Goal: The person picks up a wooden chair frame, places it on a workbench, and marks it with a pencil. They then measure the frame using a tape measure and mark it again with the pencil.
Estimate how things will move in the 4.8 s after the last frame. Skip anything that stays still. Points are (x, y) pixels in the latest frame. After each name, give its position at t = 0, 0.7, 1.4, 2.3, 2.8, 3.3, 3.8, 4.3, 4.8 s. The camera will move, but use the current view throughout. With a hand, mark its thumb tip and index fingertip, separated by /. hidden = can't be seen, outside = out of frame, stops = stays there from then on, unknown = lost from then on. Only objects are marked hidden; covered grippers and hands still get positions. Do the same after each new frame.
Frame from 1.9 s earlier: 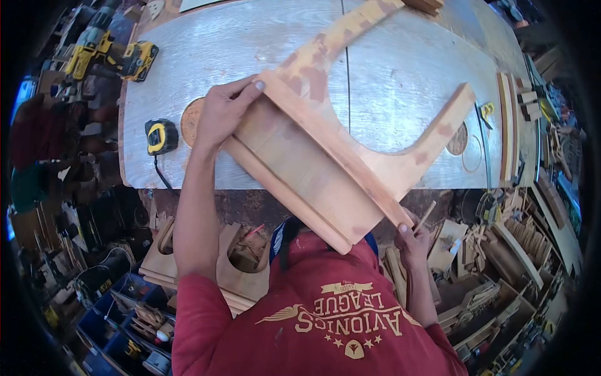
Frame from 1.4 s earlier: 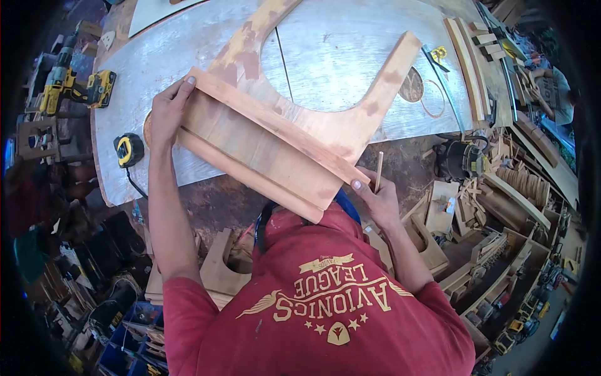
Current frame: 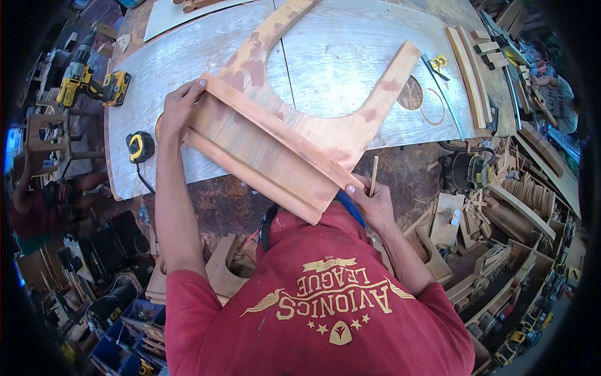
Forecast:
wooden pencil: (374, 176) (374, 176) (375, 175) (375, 174) (372, 174) (429, 158) (300, 78) (284, 94) (379, 225)
left hand: (203, 82)/(205, 82) (203, 82)/(204, 84) (202, 82)/(204, 83) (203, 83)/(203, 83) (219, 93)/(187, 77) (303, 160)/(285, 131) (302, 153)/(281, 133) (302, 154)/(282, 127) (305, 156)/(287, 128)
right hand: (348, 185)/(347, 179) (349, 185)/(347, 178) (349, 187)/(349, 179) (349, 186)/(347, 178) (350, 187)/(349, 179) (419, 162)/(405, 163) (289, 78)/(282, 72) (271, 97)/(269, 95) (382, 236)/(372, 227)

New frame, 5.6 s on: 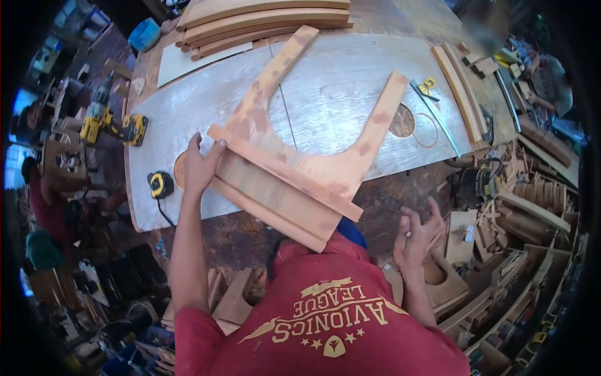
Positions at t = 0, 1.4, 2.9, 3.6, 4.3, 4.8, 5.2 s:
left hand: (221, 141)/(199, 133) (221, 134)/(219, 133) unknown
right hand: (408, 215)/(413, 205) (346, 220)/(350, 205) stops

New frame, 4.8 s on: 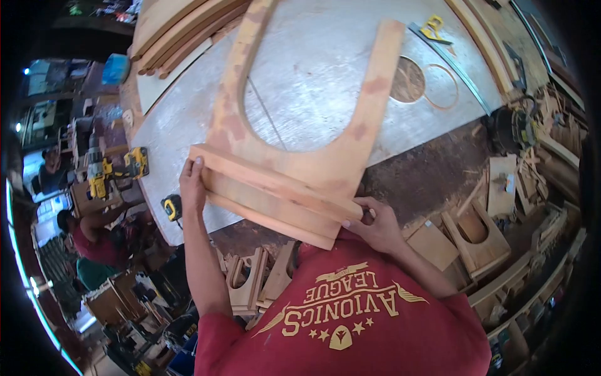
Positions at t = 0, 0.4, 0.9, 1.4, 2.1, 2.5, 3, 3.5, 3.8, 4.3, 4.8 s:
left hand: (200, 157)/(203, 151) (200, 156)/(193, 148) (200, 157)/(202, 151) (201, 156)/(204, 151) (200, 157)/(204, 152) (201, 157)/(205, 152) (201, 157)/(205, 152) (201, 157)/(204, 153) (225, 165)/(190, 136) (255, 182)/(244, 151) (253, 176)/(242, 164)
right hand: (346, 223)/(354, 205) (345, 223)/(352, 205) (346, 221)/(352, 204) (346, 222)/(350, 205) (345, 222)/(353, 205) (345, 223)/(353, 206) (346, 222)/(352, 206) (346, 223)/(353, 205) (345, 221)/(353, 204) (344, 222)/(355, 203) (362, 289)/(351, 270)

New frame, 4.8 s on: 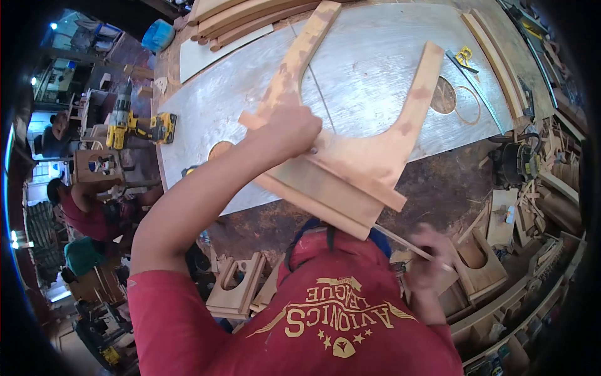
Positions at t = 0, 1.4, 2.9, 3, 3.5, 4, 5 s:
curved wooden slat: (324, 160) (315, 159) (319, 160) (321, 164) (336, 165) (344, 168) (331, 144)
wooden pencil: (411, 247) (408, 232) (431, 268) (432, 262) hidden hidden hidden
left hand: (310, 147)/(301, 135) (309, 144)/(313, 131) (311, 143)/(317, 135) (310, 157)/(319, 146) (322, 170)/(329, 142) (257, 146)/(226, 130) (263, 110)/(256, 107)
right hand: (427, 249)/(410, 238) (414, 241)/(414, 235) (433, 278)/(437, 272) (434, 272)/(437, 267) (495, 232)/(494, 229) (409, 227)/(421, 198) (403, 190)/(405, 183)

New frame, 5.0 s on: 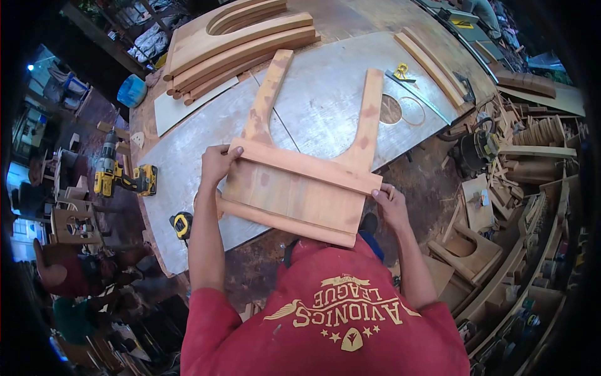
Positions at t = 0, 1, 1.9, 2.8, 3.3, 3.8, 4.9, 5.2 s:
U-shaped wooden chair frame: (302, 169) (302, 169) (302, 169) (301, 173) (283, 177) stops
curved wooden slat: (305, 166) (309, 167) (311, 142) (387, 123) (393, 125) (396, 129) (420, 85) (430, 81)
wooden pencil: hidden hidden (400, 192) (442, 170) (446, 171) (446, 174) (453, 144) (459, 139)
left hand: (242, 150)/(234, 149) (240, 148)/(233, 149) (205, 155)/(200, 149) (343, 246)/(331, 245) (311, 256)/(302, 253) stops
right hand: (374, 192)/(374, 188) (373, 192)/(372, 189) (400, 163)/(383, 159) (434, 150)/(424, 149) (438, 153)/(429, 154) (436, 162)/(426, 160) (445, 115)/(444, 118) (454, 109)/(452, 112)

